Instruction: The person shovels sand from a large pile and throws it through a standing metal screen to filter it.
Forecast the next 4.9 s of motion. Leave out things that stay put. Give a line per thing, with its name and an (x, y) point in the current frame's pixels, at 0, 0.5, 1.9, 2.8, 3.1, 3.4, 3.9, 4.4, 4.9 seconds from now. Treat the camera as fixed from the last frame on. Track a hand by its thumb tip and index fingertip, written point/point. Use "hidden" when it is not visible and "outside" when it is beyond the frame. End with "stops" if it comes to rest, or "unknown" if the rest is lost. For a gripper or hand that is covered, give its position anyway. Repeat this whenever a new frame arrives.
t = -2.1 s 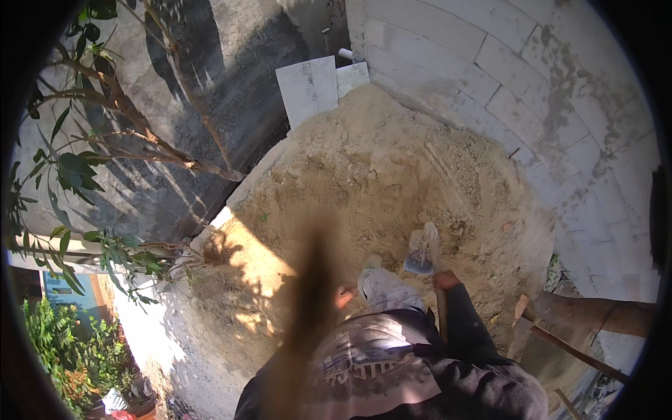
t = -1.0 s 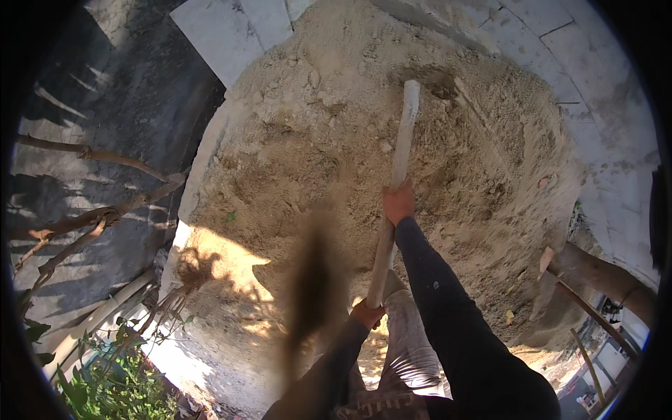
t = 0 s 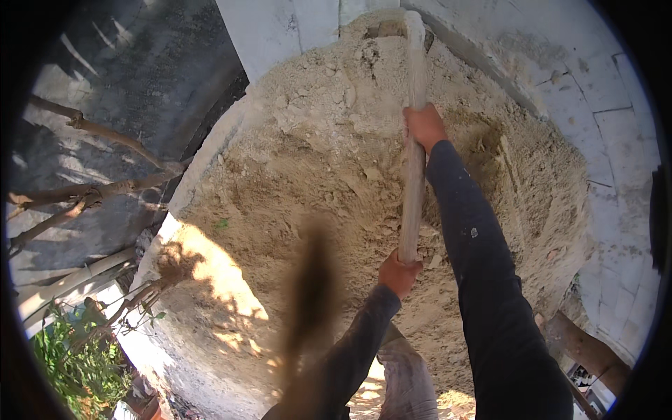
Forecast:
hoe with a long wooden handle: (416, 136) (400, 265) (366, 159) (360, 290) (502, 205) (514, 228) (439, 309) (507, 172) (435, 225)
left hand: (421, 262)/(410, 258) (372, 398)/(360, 388) (368, 308)/(359, 298) (351, 408)/(338, 400) (404, 339)/(394, 329) (463, 335)/(455, 330) (360, 407)/(355, 400) (416, 302)/(409, 291) (378, 359)/(368, 351)
right hand: (400, 108)/(411, 110) (380, 300)/(388, 293) (337, 189)/(347, 179) (356, 311)/(365, 302) (495, 234)/(499, 226) (513, 199)/(519, 204) (426, 319)/(433, 318) (494, 188)/(499, 188) (421, 221)/(435, 220)

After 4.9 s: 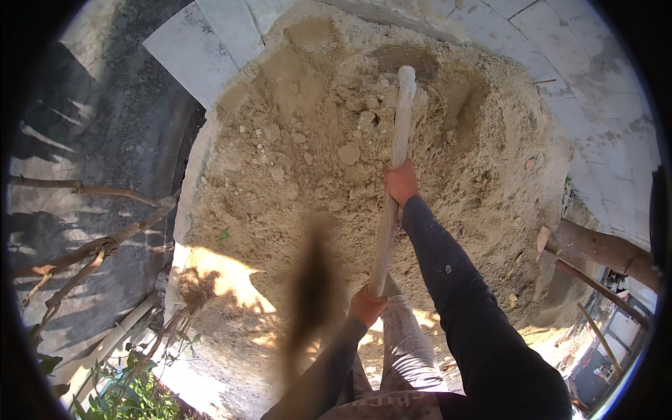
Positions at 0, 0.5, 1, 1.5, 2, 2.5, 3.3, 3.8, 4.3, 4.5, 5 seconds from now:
hoe with a long wooden handle: (398, 168) (376, 210) (342, 154) (312, 267) (429, 225) (476, 255) (534, 293) (533, 267) (484, 231) (468, 193) (446, 232)
left hand: (387, 297)/(378, 293) (341, 336)/(333, 327) (348, 257)/(343, 249) (313, 382)/(304, 373) (355, 358)/(346, 353) (446, 311)/(441, 309) (557, 282)/(553, 276) (566, 259)/(560, 252) (498, 182)/(486, 170) (436, 181)/(419, 174) (397, 287)/(377, 284)
right hand: (385, 169)/(400, 165) (354, 236)/(365, 228) (341, 151)/(365, 144) (299, 297)/(312, 291) (390, 281)/(405, 251) (460, 337)/(461, 332) (481, 366)/(476, 360) outside/(493, 410) stops

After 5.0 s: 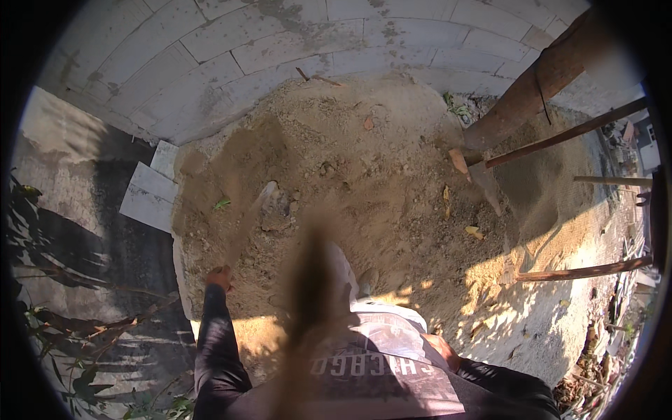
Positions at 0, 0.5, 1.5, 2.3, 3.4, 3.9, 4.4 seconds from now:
hoe with a long wooden handle: (250, 223) (254, 234) (282, 221) hidden (319, 257) (245, 243) (210, 189)
left hand: (230, 261)/(230, 266) (250, 281)/(249, 285) (325, 267)/(325, 272) (364, 257)/(370, 259) (319, 247)/(322, 244) (257, 215)/(261, 215) (219, 122)/(232, 128)
right hand: (423, 358)/(420, 339) (420, 305)/(414, 289) (399, 173)/(390, 169) (337, 96)/(331, 98) (248, 86)/(245, 96) (195, 130)/(196, 127) (213, 215)/(221, 207)

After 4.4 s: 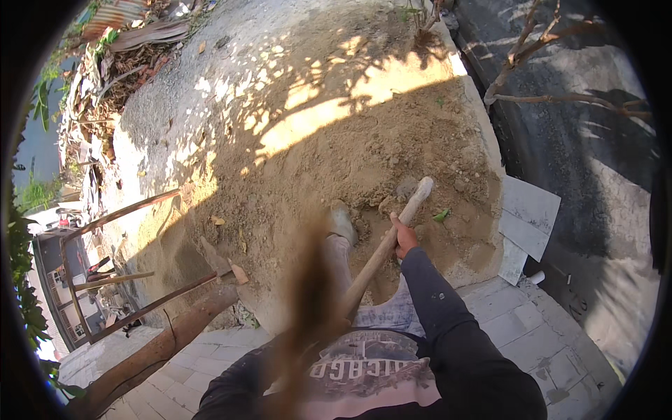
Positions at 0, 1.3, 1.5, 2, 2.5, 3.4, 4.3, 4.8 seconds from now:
hoe with a long wooden handle: (384, 250) (406, 173) (438, 167) (460, 133) (112, 301) (344, 217) (392, 223) (457, 206)
left hand: (347, 321)/(342, 313) (423, 212)/(418, 214) (462, 195)/(457, 200) (425, 182)/(423, 194) (163, 384)/(157, 370) (289, 280)/(286, 267) (404, 270)/(402, 272) (482, 236)/(477, 241)
right hand: (392, 219)/(390, 227) (398, 176)/(400, 183) (430, 159)/(429, 166) (491, 84)/(478, 87) (84, 208)/(88, 211) (386, 153)/(396, 156) (385, 235)/(387, 238) (464, 184)/(448, 192)

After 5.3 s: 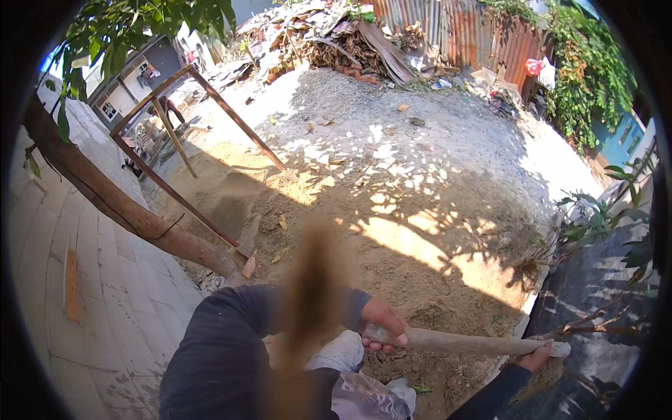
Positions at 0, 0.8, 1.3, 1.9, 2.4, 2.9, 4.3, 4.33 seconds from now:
hoe with a long wooden handle: (472, 343) (288, 221) (419, 368) (468, 312) (389, 349) (453, 375) (382, 302) (388, 312)
left hand: (405, 341)/(406, 349) (212, 277)/(207, 267) (357, 331)/(364, 322) (416, 359)/(412, 348) (381, 387)/(378, 389) (453, 400)/(446, 403) (301, 305)/(305, 292) (309, 307)/(314, 294)
right hand: (552, 340)/(546, 335) (349, 172)/(342, 180) (468, 391)/(459, 393) (478, 294)/(481, 295) (380, 356)/(383, 362) (465, 367)/(452, 365) (433, 291)/(430, 294) (439, 306)/(435, 309)

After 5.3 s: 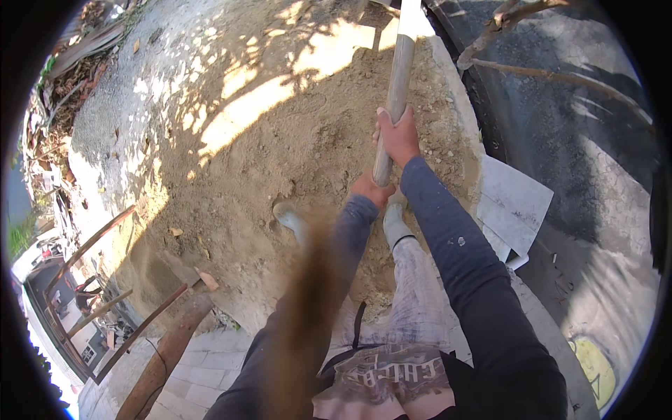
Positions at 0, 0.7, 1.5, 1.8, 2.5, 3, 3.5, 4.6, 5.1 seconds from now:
hoe with a long wooden handle: (396, 103) (419, 212) (159, 302) (96, 402) (293, 246) (356, 193) (325, 143) (278, 263) (96, 404)
left hand: (389, 194)/(380, 182) (447, 252)/(443, 257) (175, 384)/(188, 370) outside (254, 343)/(246, 329) (317, 315)/(310, 297) (340, 208)/(335, 207) (187, 390)/(214, 383) outside
right hand: (380, 113)/(393, 110) (415, 197)/(409, 207) (184, 27)/(207, 40) unknown

